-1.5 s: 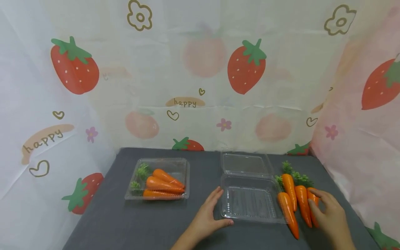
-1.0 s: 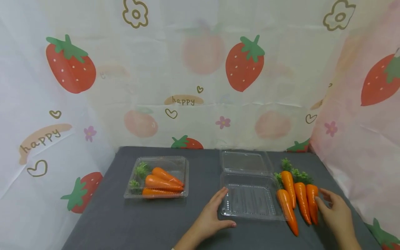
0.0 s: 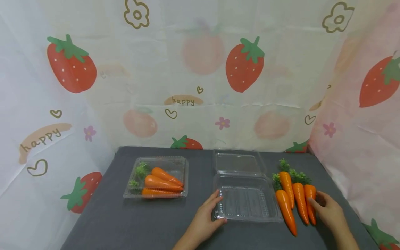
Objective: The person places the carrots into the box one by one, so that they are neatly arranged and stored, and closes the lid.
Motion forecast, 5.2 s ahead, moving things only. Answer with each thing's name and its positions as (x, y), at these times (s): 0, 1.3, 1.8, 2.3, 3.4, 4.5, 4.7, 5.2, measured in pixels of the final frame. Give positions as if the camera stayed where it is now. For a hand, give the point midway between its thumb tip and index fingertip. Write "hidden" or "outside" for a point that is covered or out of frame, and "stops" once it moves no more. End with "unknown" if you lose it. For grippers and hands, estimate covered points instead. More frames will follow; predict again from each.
orange carrot with green top: (311, 200) (321, 192) (308, 184) (291, 185) (250, 192) (239, 203) (238, 204) (238, 207)
right hand: (303, 189) (311, 183) (298, 179) (282, 181) (245, 186) (233, 197) (232, 198) (232, 201)

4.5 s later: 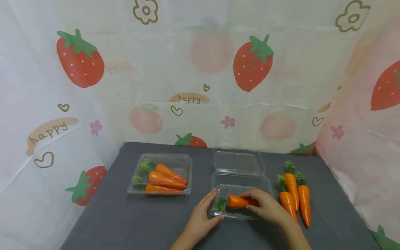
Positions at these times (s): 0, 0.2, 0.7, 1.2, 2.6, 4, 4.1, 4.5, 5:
right hand: (237, 197) (236, 198) (235, 201) (237, 198) (294, 184) (298, 192) stops

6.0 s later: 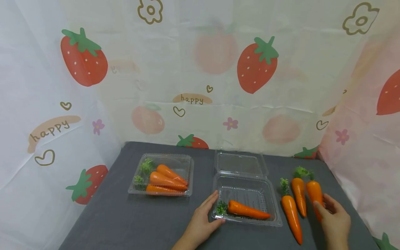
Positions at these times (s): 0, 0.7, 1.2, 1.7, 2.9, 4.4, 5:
orange carrot with green top: (316, 197) (307, 191) (287, 186) (268, 189) (247, 195) (241, 199) (241, 198)
right hand: (309, 191) (299, 186) (281, 181) (264, 184) (242, 189) (236, 192) (237, 190)

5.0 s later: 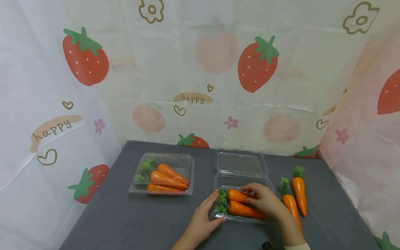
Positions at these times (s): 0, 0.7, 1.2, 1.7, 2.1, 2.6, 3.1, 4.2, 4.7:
right hand: (237, 189) (248, 186) (260, 185) (269, 185) (282, 185) (293, 187) (295, 191) (298, 195) (300, 191)

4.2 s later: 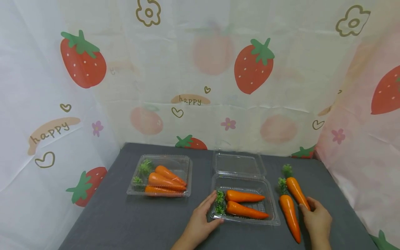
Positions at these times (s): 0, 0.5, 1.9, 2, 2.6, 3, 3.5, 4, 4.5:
orange carrot with green top: (297, 192) (299, 186) (270, 181) (268, 180) (257, 182) (252, 183) (247, 184) (244, 185) (243, 186)
right hand: (296, 195) (298, 191) (273, 180) (272, 179) (261, 178) (255, 177) (251, 178) (248, 179) (247, 181)

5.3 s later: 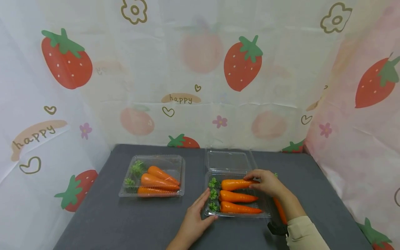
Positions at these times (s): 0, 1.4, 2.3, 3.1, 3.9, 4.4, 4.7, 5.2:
right hand: (241, 179) (242, 177) (260, 179) (272, 186) (275, 191) stops

